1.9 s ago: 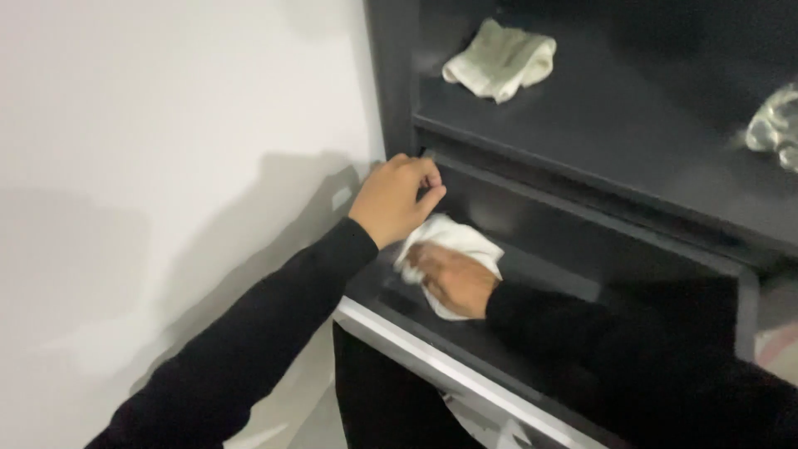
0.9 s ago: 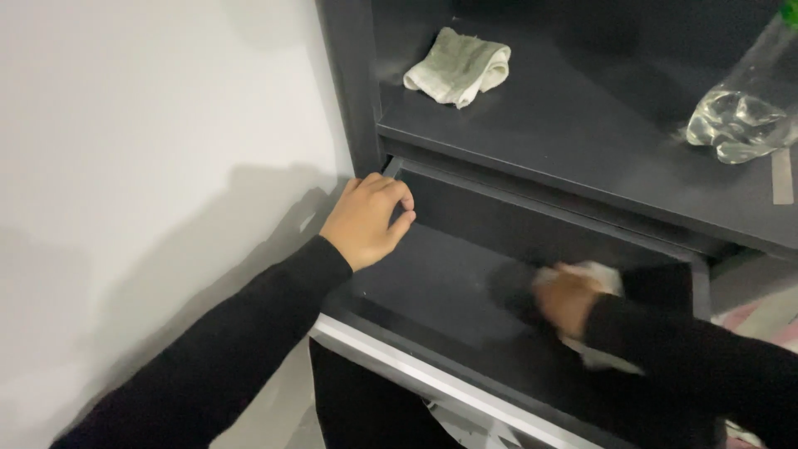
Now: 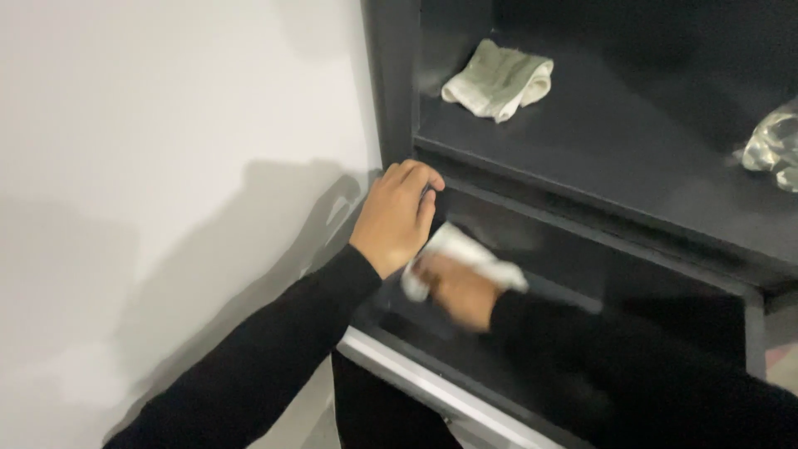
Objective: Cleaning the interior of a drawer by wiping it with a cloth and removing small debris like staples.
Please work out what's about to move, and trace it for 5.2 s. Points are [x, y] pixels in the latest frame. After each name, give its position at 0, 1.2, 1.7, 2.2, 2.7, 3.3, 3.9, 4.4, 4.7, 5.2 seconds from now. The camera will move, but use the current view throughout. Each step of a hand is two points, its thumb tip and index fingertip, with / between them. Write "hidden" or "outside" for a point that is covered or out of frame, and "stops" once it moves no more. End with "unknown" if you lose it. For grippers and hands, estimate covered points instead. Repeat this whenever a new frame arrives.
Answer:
white wiping cloth: [464, 257] [459, 302] [632, 363] [482, 267] [659, 417] [528, 315] [560, 331] [570, 328] [573, 331] [590, 343]
left hand: [428, 194]/[438, 192] [427, 212]/[435, 207] [434, 210]/[444, 206] [435, 218]/[440, 213] [440, 221]/[443, 215] [453, 316]/[461, 303] [456, 336]/[441, 309] [467, 347]/[450, 316] [456, 332]/[468, 325] [479, 354]/[482, 323]
right hand: [422, 293]/[416, 286] [426, 352]/[423, 356] [593, 394]/[587, 391] [466, 290]/[461, 268] [606, 361]/[611, 350] [515, 286]/[505, 281] [552, 311]/[528, 282] [556, 301]/[535, 273] [560, 302]/[539, 275] [578, 311]/[555, 301]

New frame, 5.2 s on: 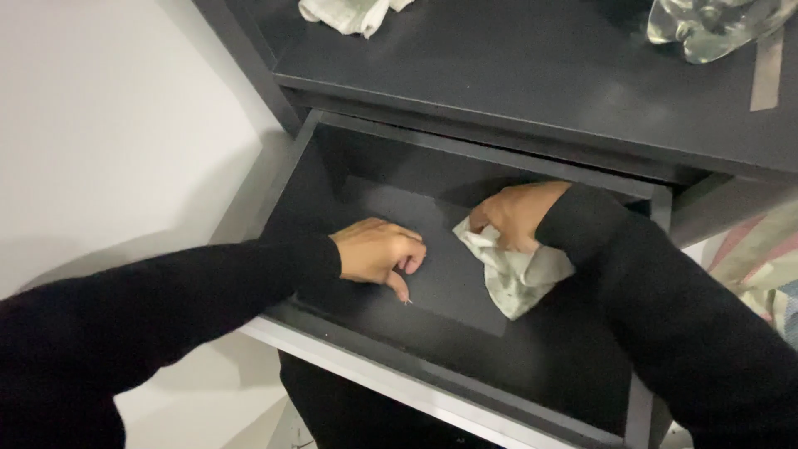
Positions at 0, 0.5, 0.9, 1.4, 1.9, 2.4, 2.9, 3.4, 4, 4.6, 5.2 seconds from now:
white wiping cloth: [514, 272] [508, 265] [705, 62] outside outside stops
metal utility knife blade: [767, 75] [767, 75] [767, 75] [767, 75] outside hidden hidden hidden hidden hidden hidden
left hand: [403, 303]/[404, 271] [426, 235]/[415, 221] [474, 97]/[509, 63] [503, 72]/[508, 34] [407, 82]/[406, 51] [349, 57]/[346, 46] [348, 69]/[347, 64] [345, 63]/[346, 60] [347, 61]/[344, 60] [349, 64]/[346, 63] [353, 69]/[349, 71]
right hand: [497, 242]/[480, 234] [489, 240]/[468, 227] outside outside [759, 207]/[763, 143] [441, 211]/[405, 203] [377, 187]/[379, 194] [380, 186]/[376, 186] [382, 189]/[382, 193] [354, 200]/[356, 197] [349, 244]/[355, 241]

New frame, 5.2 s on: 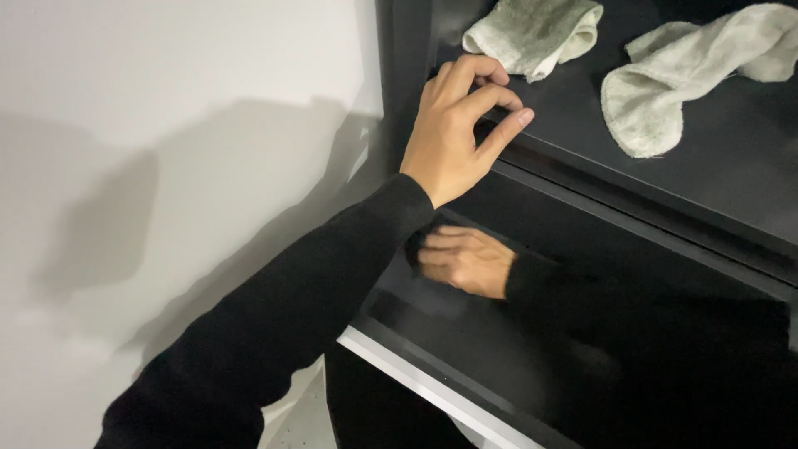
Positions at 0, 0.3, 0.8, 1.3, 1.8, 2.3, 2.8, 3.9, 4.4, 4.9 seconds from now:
left hand: [528, 115]/[516, 115] [535, 117]/[522, 115] [541, 122]/[528, 122] [539, 116]/[530, 105] [543, 119]/[532, 109] [541, 119]/[529, 110] [546, 124]/[534, 116] [546, 126]/[531, 122] [546, 124]/[532, 120] [549, 132]/[535, 130]
right hand: [427, 275]/[433, 272] [435, 272]/[439, 270] [502, 306]/[499, 306] [400, 274]/[408, 274] [407, 273]/[412, 271] [396, 275]/[406, 276] [440, 293]/[446, 292] [403, 296]/[410, 293] [413, 327]/[418, 320] [505, 262]/[498, 261]

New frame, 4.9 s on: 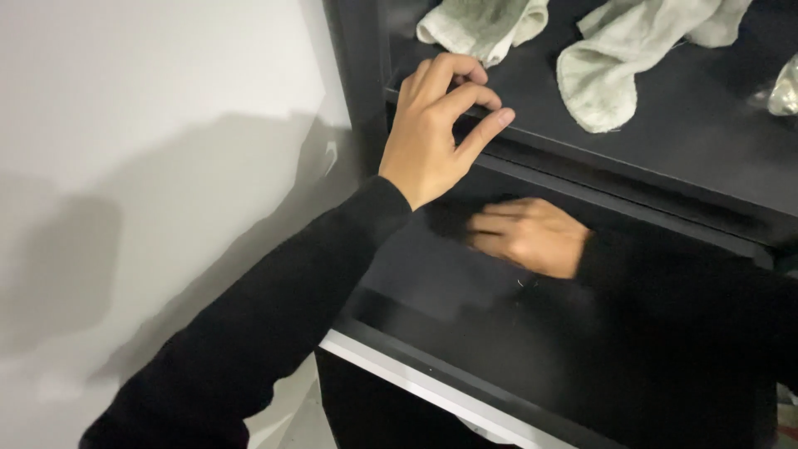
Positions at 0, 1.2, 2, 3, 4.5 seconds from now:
right hand: [485, 247]/[478, 247] [439, 218]/[438, 219] [409, 243]/[405, 244] [471, 282]/[472, 280] [471, 230]/[476, 238]

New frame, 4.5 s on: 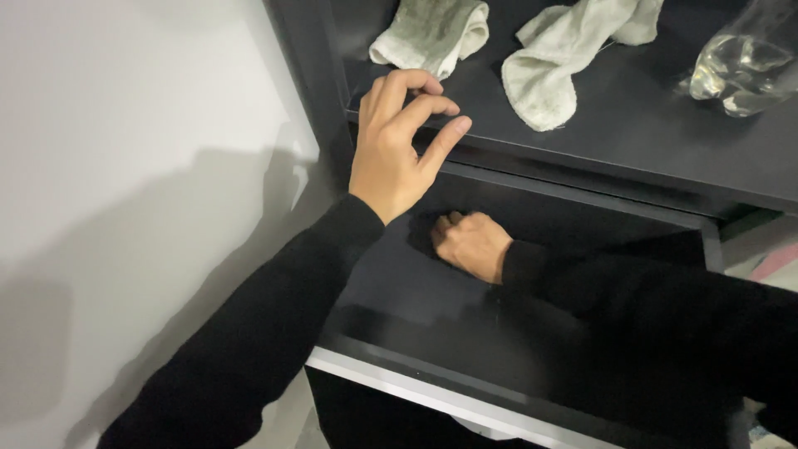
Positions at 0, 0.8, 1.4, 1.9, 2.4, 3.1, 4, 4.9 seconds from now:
metal utility knife blade: hidden hidden [454, 254] [533, 224] [530, 237] outside outside outside
left hand: [466, 120]/[455, 116] [464, 121]/[453, 120] [477, 130]/[474, 110] [534, 214]/[545, 218] [530, 226]/[542, 246] [519, 265]/[522, 273] [518, 279]/[521, 279] [622, 51]/[612, 3]
right hand: [447, 235]/[452, 243] [431, 232]/[437, 240] [468, 257]/[460, 257] [560, 213]/[563, 209] [561, 217]/[564, 217] outside outside outside

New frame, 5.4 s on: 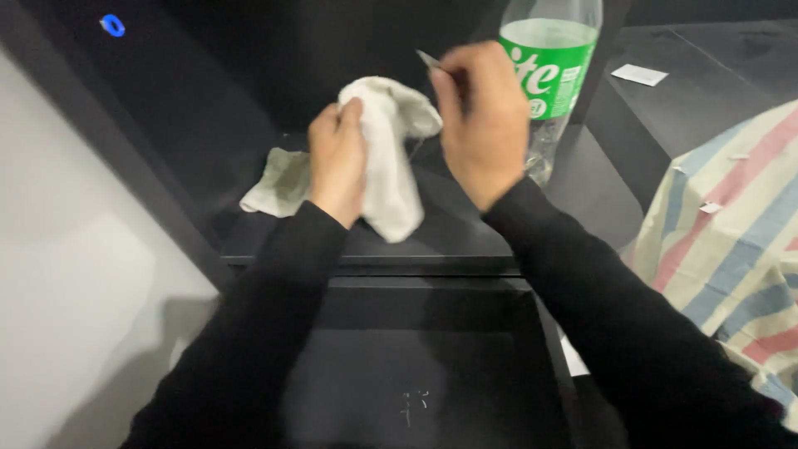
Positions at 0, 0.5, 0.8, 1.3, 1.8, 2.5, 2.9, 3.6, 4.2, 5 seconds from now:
white wiping cloth: [388, 152] [368, 134] [391, 177] stops
metal utility knife blade: [431, 62] [441, 135] [445, 173] [414, 218] [377, 341] [410, 334] [427, 330] hidden hidden hidden
left hand: [362, 103]/[371, 112] [325, 91]/[338, 88] [356, 115]/[360, 106] [403, 219]/[423, 223] [358, 337]/[354, 343] [386, 342]/[387, 348] [409, 337]/[406, 344] [445, 345]/[445, 349] [476, 345]/[476, 352] [486, 338]/[485, 343]
right hand: [432, 73]/[438, 74] [377, 145]/[383, 152] [452, 144]/[452, 144] [429, 206]/[424, 206] [466, 218]/[468, 219] [464, 222]/[462, 224] [466, 223]/[465, 226] [468, 220]/[465, 225] stops

